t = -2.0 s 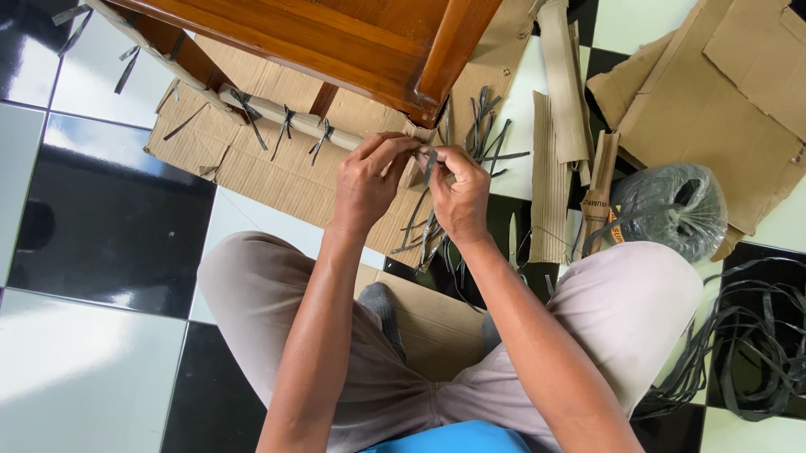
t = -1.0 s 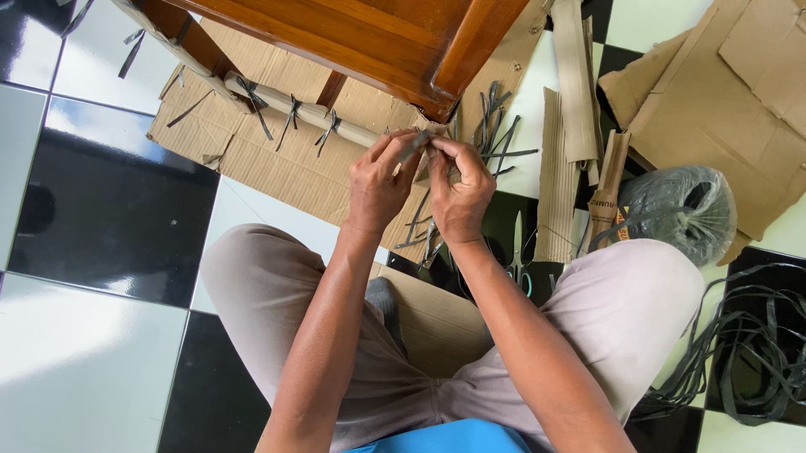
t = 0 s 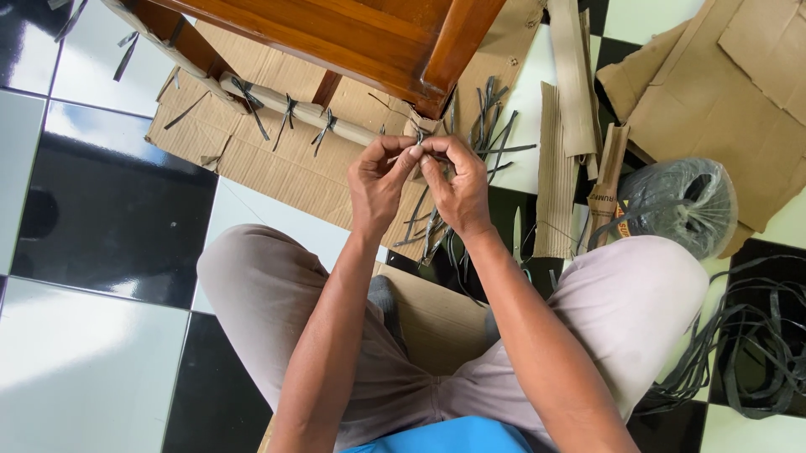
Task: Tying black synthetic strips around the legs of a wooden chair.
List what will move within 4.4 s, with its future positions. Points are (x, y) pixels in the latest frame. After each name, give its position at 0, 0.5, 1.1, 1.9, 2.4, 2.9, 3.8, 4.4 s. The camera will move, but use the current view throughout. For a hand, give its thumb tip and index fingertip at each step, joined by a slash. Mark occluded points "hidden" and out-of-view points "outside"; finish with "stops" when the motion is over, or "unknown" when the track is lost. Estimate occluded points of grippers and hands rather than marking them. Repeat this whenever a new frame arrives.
black synthetic strip: hidden hidden hidden hidden (415, 225) (417, 218) (436, 195) (412, 136)
left hand: (421, 150)/(417, 144) (412, 145)/(410, 148) (389, 138)/(393, 140) (380, 132)/(390, 137) (404, 176)/(405, 177) (420, 188)/(429, 200) (391, 129)/(405, 97) (392, 143)/(392, 142)
right hand: (423, 155)/(418, 151) (422, 154)/(423, 151) (448, 145)/(450, 150) (464, 177)/(461, 183) (409, 240)/(406, 235) (412, 240)/(412, 233) (450, 125)/(445, 133) (455, 130)/(445, 136)

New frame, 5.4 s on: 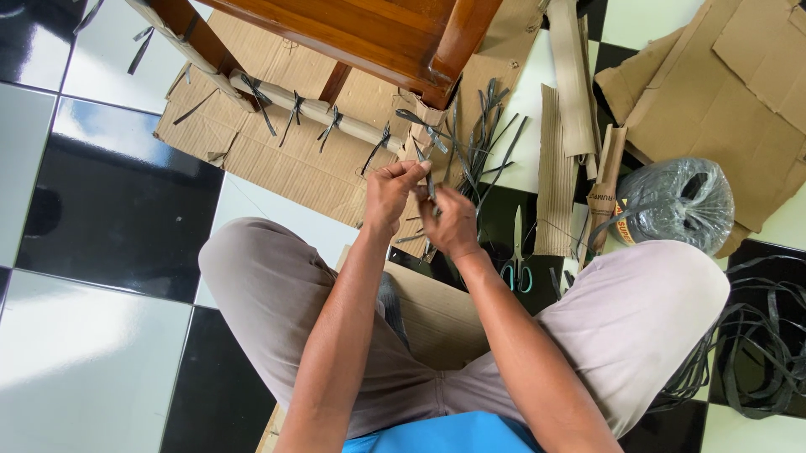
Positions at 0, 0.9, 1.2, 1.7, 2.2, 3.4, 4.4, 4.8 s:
black synthetic strip: (424, 174) (422, 167) (431, 178) (427, 163) (419, 162) (413, 154) (417, 143) (419, 152)
left hand: (429, 166)/(425, 169) (419, 171)/(419, 166) (424, 169)/(425, 165) (427, 165)/(426, 165) (418, 177)/(419, 174) (412, 176)/(420, 162) (392, 141)/(389, 143) (400, 167)/(399, 169)
right hand: (420, 194)/(419, 202) (427, 181)/(430, 186) (440, 197)/(444, 200) (437, 175)/(442, 161) (433, 173)/(418, 161) (426, 164)/(428, 174) (451, 157)/(440, 152) (452, 172)/(447, 166)

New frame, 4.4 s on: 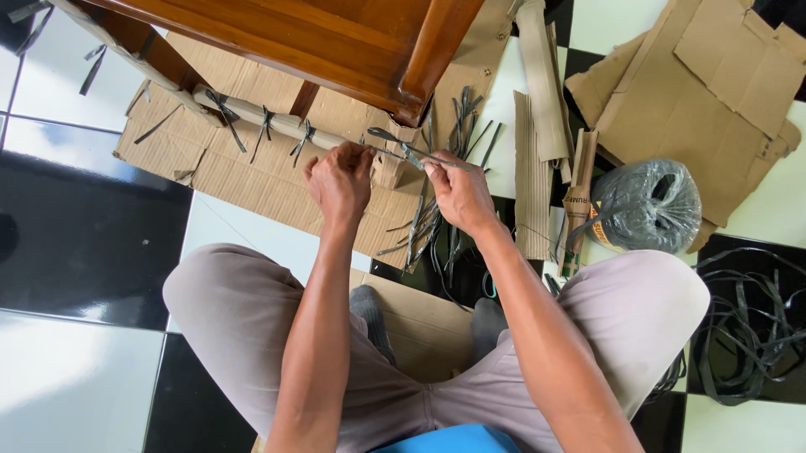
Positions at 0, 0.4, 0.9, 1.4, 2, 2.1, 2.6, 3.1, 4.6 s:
black synthetic strip: (397, 156) (399, 165) (405, 187) (411, 185) (404, 177) (403, 177) (402, 175) (404, 175) (413, 170)
left hand: (371, 154)/(368, 157) (381, 181)/(380, 182) (414, 197)/(412, 198) (414, 204)/(416, 197) (401, 188)/(404, 190) (400, 185)/(404, 189) (398, 168)/(399, 177) (398, 176)/(399, 179) (398, 168)/(396, 175)
right hand: (431, 169)/(420, 165) (433, 184)/(427, 177) (416, 208)/(410, 204) (415, 180)/(417, 180) (417, 180)/(404, 174) (414, 182)/(403, 174) (409, 179)/(404, 173) (413, 179)/(408, 172) (426, 177)/(427, 168)

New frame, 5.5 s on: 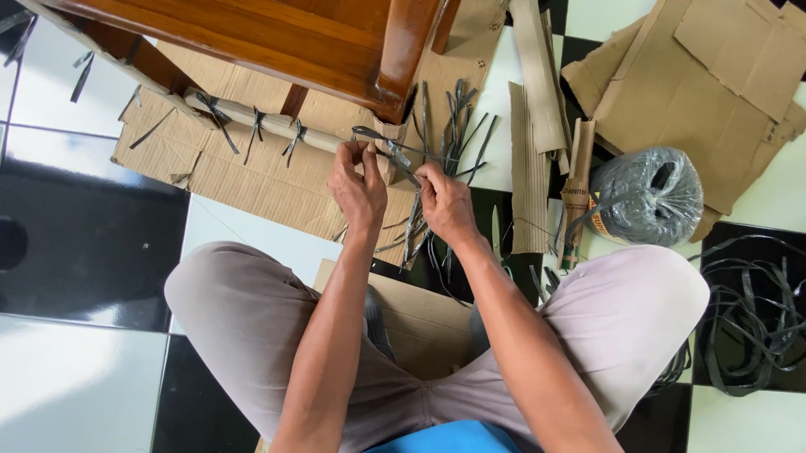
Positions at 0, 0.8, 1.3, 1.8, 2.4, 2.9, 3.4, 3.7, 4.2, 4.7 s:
black synthetic strip: hidden (417, 212) (417, 212) (419, 206) (408, 191) (402, 186) (409, 178) (404, 174) (416, 182) (376, 165)
left hand: (369, 145)/(368, 147) (394, 170)/(393, 170) (398, 175)/(394, 174) (410, 201)/(407, 200) (407, 207)/(405, 201) (405, 205)/(402, 201) (406, 201)/(407, 196) (404, 197)/(406, 194) (409, 198)/(409, 188) (377, 180)/(376, 154)
right hand: (418, 176)/(417, 180) (440, 199)/(434, 197) (408, 241)/(404, 219) (431, 206)/(432, 199) (421, 203)/(426, 190) (403, 156)/(405, 141) (424, 128)/(419, 126) (433, 113)/(425, 109) (415, 157)/(415, 157) (413, 148)/(404, 141)

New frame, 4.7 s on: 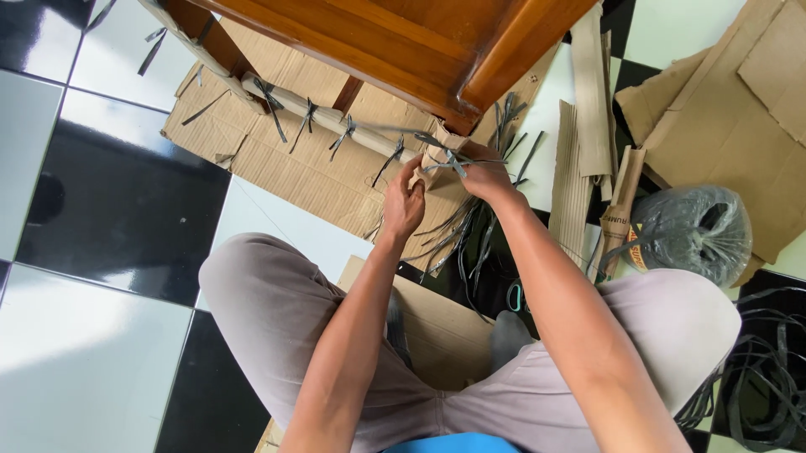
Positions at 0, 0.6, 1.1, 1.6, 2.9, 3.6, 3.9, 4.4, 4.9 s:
black synthetic strip: (419, 169) (418, 170) (431, 205) (443, 207) (436, 200) (432, 209) (430, 213) (427, 190) (428, 199)
left hand: (420, 185)/(423, 158) (410, 173)/(408, 175) (428, 187)/(427, 195) (441, 191)/(438, 197) (432, 207)/(430, 199) (422, 195)/(426, 199) (430, 198)/(429, 207) stops
right hand: (459, 157)/(450, 147) (461, 154)/(457, 166) (452, 196)/(452, 198) (435, 226)/(432, 223) (441, 213)/(438, 220) (432, 226)/(434, 239) (436, 235)/(433, 236) (434, 194)/(437, 194) (435, 204)/(427, 198)

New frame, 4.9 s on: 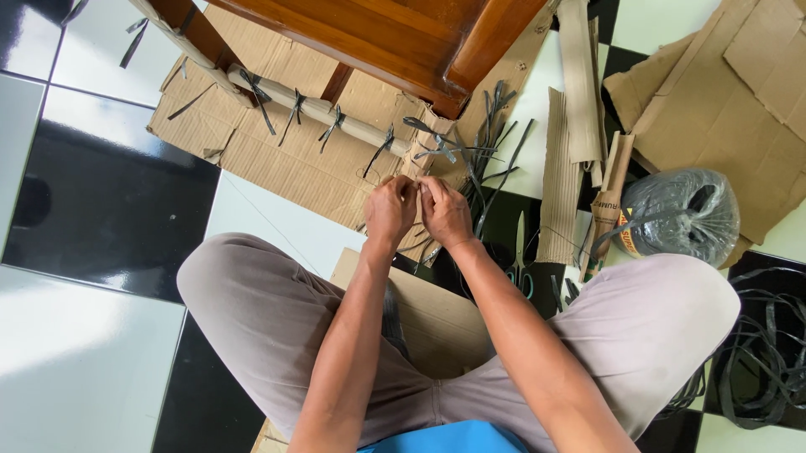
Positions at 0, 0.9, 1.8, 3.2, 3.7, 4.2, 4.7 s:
left hand: (415, 186)/(414, 192) (391, 158)/(417, 174) (403, 185)/(404, 188) (401, 207)/(402, 207) (422, 180)/(425, 180) (429, 188)/(430, 180) (421, 196)/(427, 186)
right hand: (425, 187)/(417, 182) (421, 177)/(417, 181) (428, 179)/(431, 175) (439, 163)/(447, 174) (442, 181)/(438, 184) (444, 187)/(439, 181) (435, 187)/(432, 181)

